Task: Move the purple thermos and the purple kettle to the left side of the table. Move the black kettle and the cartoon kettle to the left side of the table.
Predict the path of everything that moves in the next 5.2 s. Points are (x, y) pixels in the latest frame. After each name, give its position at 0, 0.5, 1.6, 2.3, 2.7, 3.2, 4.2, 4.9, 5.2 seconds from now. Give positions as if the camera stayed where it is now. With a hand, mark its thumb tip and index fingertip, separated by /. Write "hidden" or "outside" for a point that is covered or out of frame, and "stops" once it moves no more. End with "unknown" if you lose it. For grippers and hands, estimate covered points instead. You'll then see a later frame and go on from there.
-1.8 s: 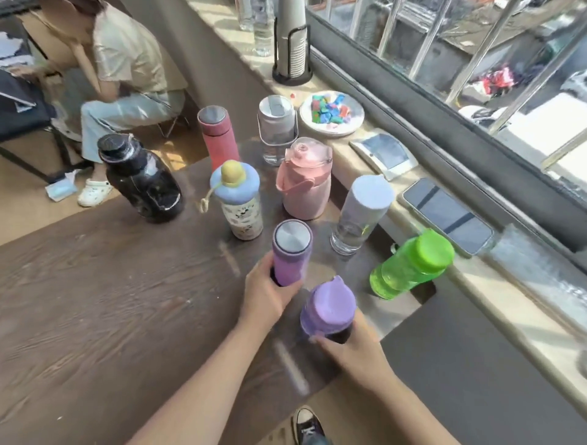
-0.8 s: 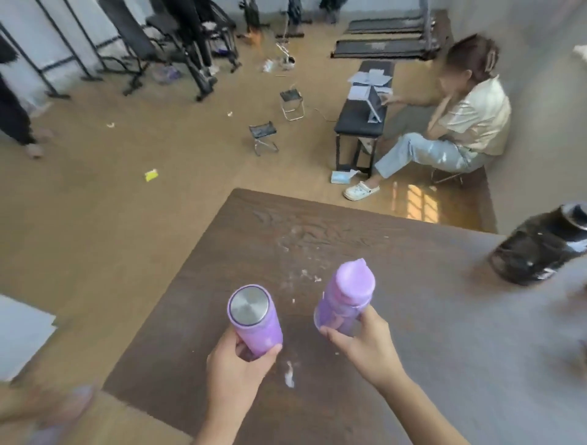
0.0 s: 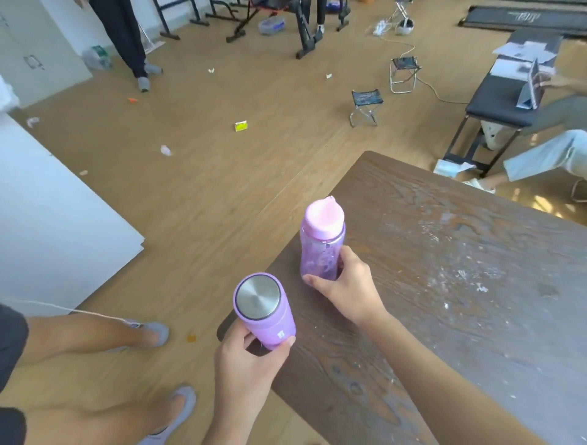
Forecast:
purple thermos with steel cap: (265, 311) (264, 312) hidden hidden hidden (278, 308) stops
black jug bottle: outside outside outside outside outside (439, 202) (358, 207) (334, 203) (334, 203)
cartoon bottle with blue and yellow lid: outside outside outside outside outside outside (404, 145) (395, 150) (395, 150)
left hand: (291, 347)/(277, 327) (294, 356)/(263, 332) outside outside outside (497, 239)/(448, 191) (400, 224)/(348, 191) (518, 272)/(468, 232) outside
right hand: (306, 278)/(325, 259) (311, 291)/(334, 246) outside outside outside (548, 222)/(582, 208) (385, 180)/(404, 166) (526, 222)/(552, 194) outside

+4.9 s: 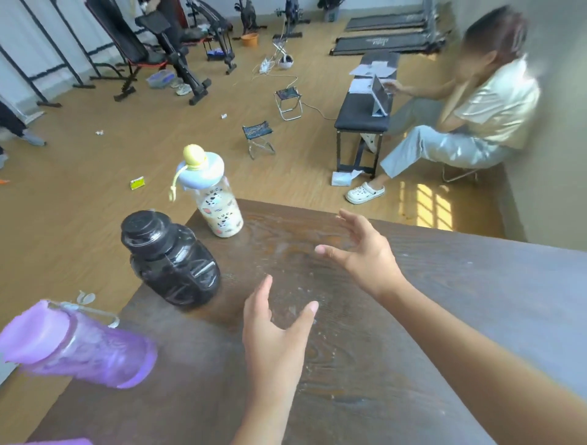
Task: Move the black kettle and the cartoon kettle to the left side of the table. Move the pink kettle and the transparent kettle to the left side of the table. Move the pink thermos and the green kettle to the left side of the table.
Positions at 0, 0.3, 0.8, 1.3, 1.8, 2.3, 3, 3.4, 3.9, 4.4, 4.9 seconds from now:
pink jug with handle: outside outside outside outside outside (584, 320) (263, 284) stops
tall clear bottle with white cap: outside outside outside outside outside outside (327, 207) (287, 194) stops
left hand: (317, 301)/(272, 269) (496, 324)/(473, 283) outside outside outside outside (305, 327)/(239, 273) (298, 327)/(236, 267) (284, 345)/(260, 320) (558, 377)/(521, 319) outside
right hand: (315, 246)/(341, 208) (521, 304)/(537, 274) outside outside outside outside (301, 253)/(325, 235) (278, 233)/(298, 220) (323, 261)/(344, 230) outside outside

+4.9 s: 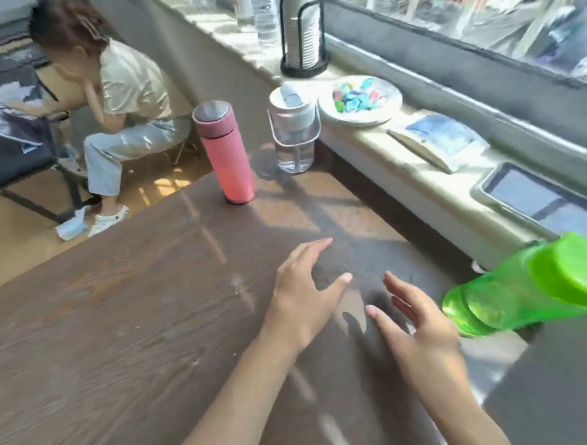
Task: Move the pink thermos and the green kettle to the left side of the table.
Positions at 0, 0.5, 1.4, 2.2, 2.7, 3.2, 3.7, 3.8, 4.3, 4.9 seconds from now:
pink thermos with steel cap: (225, 153) (225, 153) (225, 152) outside outside hidden hidden hidden outside hidden
green plastic bottle: (518, 290) (518, 290) (491, 267) (23, 294) outside outside hidden outside outside outside
left hand: (346, 272)/(330, 236) (402, 252)/(390, 222) (256, 188)/(230, 177) outside outside outside outside outside outside outside
right hand: (365, 315)/(381, 276) (468, 338)/(511, 334) (424, 300)/(462, 261) (57, 348)/(64, 300) outside outside outside outside outside outside

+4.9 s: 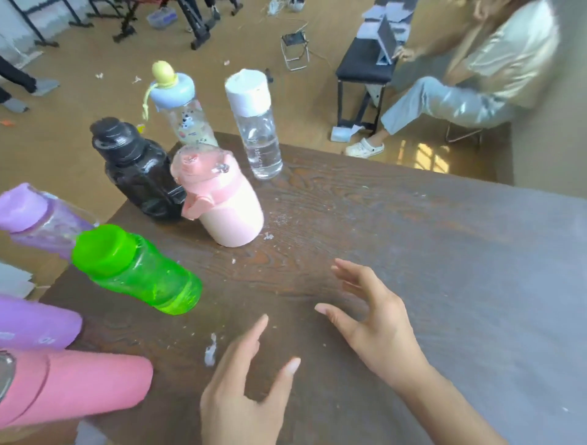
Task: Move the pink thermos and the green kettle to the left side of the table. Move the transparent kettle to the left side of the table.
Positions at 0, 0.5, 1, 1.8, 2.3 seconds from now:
short clear bottle with white lid and handle: outside outside outside (518, 170) (341, 148)
left hand: (302, 372)/(282, 321) outside outside (491, 220)/(472, 172) (349, 187)/(331, 159)
right hand: (319, 309)/(334, 264) outside outside (481, 222)/(504, 192) (335, 189)/(352, 159)

